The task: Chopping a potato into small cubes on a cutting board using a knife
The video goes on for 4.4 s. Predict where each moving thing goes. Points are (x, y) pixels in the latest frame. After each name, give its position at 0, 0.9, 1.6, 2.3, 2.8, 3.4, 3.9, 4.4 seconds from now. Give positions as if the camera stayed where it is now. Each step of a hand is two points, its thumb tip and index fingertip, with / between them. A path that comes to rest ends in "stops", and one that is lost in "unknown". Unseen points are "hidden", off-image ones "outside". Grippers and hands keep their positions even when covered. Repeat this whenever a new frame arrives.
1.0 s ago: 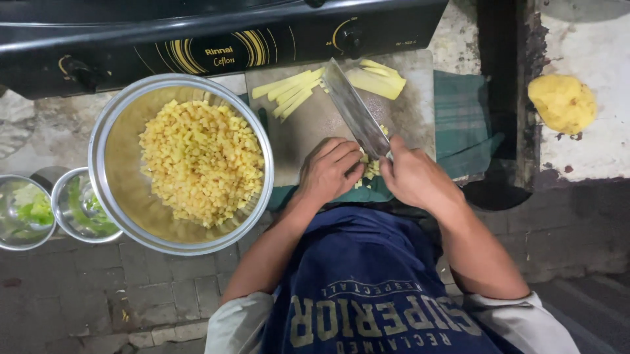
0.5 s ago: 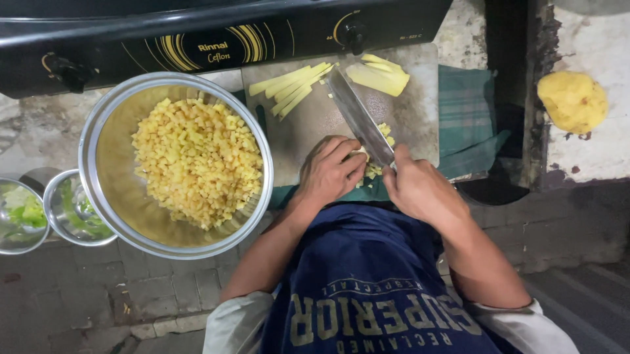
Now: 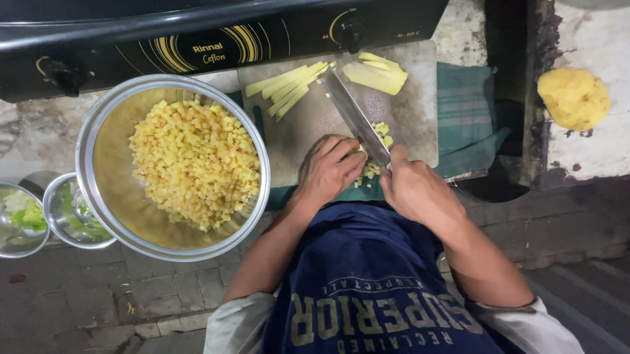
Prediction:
right hand: (383, 175)/(395, 169) (379, 167)/(389, 163) (379, 166)/(388, 161) (378, 168)/(389, 160) (381, 172)/(393, 166) (380, 175)/(391, 170) (377, 175)/(390, 165) (381, 165)/(390, 157)

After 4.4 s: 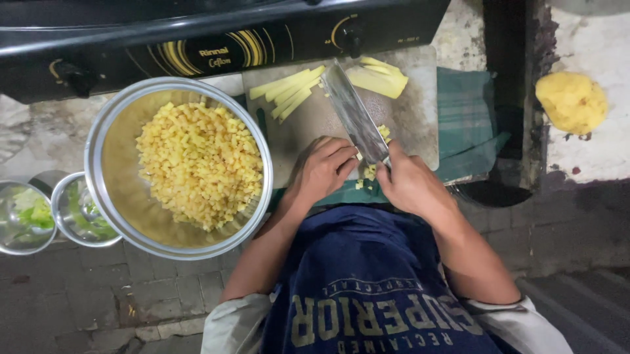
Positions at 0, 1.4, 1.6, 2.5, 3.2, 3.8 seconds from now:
steel cleaver with dark handle: (361, 122) (375, 118) (379, 115) (390, 119) (353, 139) (349, 134)
left hand: (359, 156)/(357, 151) (358, 154)/(359, 145) (363, 156)/(363, 146) (359, 167)/(356, 162) stops
right hand: (381, 166)/(390, 159) (404, 163)/(400, 162) (407, 163)/(403, 161) (410, 164)/(411, 164) (374, 185)/(384, 181) (370, 179)/(380, 176)

